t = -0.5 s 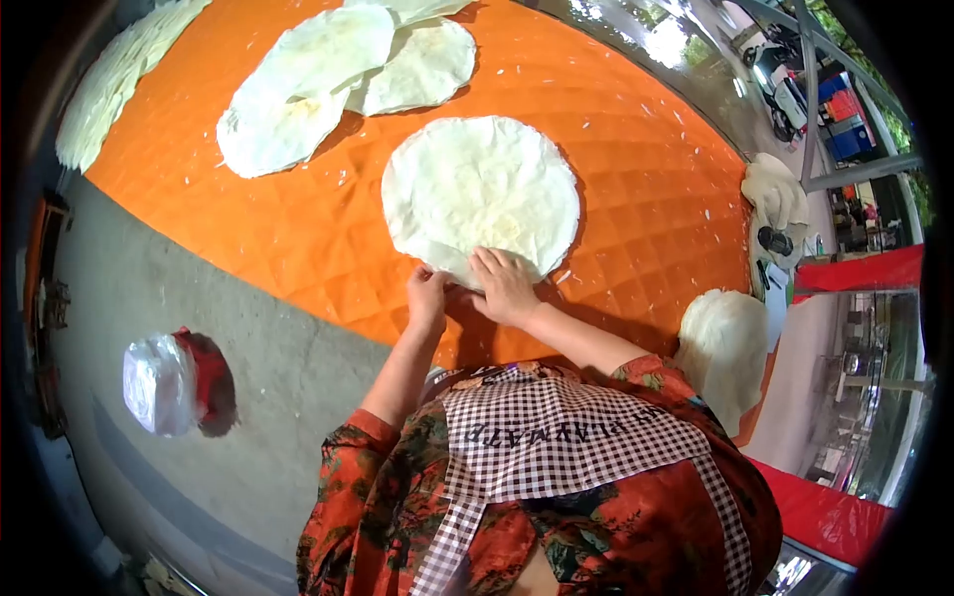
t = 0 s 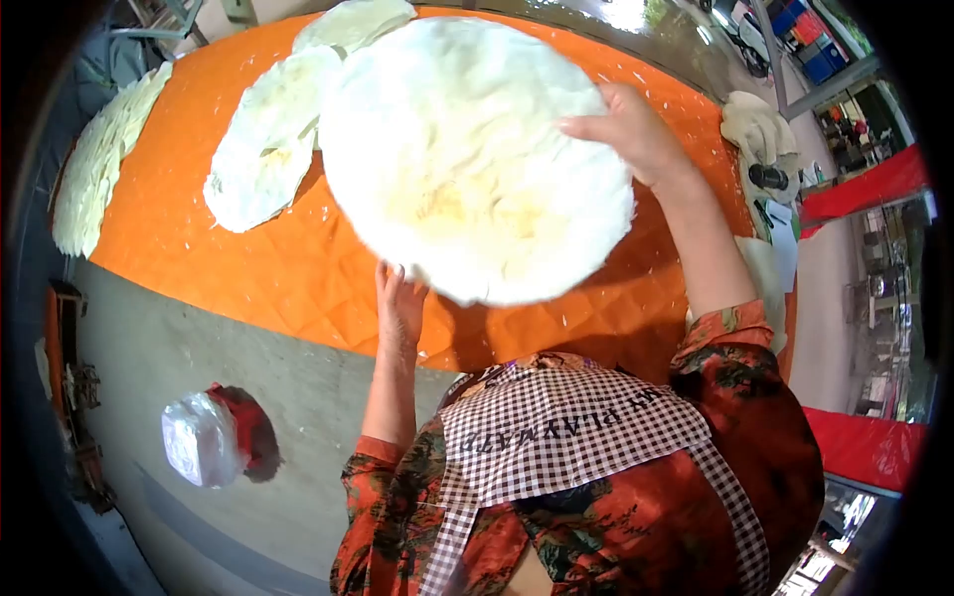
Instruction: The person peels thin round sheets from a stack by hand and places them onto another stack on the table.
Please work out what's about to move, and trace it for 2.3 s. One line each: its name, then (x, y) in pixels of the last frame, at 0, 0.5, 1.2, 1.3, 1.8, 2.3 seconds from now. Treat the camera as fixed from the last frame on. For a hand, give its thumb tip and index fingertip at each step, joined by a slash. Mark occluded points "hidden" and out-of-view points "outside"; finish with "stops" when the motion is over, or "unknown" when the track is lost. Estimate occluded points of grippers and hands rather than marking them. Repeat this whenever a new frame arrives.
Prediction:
thin round white flatbread sheet: (474, 161) (497, 255) (792, 292) (792, 306) (758, 323) (740, 313)
left hand: (399, 271)/(396, 256) (428, 289)/(428, 279) (771, 274)/(770, 247) (775, 284)/(777, 264) (739, 314)/(754, 295) (718, 392)/(734, 375)
right hand: (557, 132)/(545, 122) (573, 238)/(571, 228) (835, 331)/(840, 318) (831, 345)/(834, 334) (793, 344)/(803, 341) (756, 273)/(765, 255)

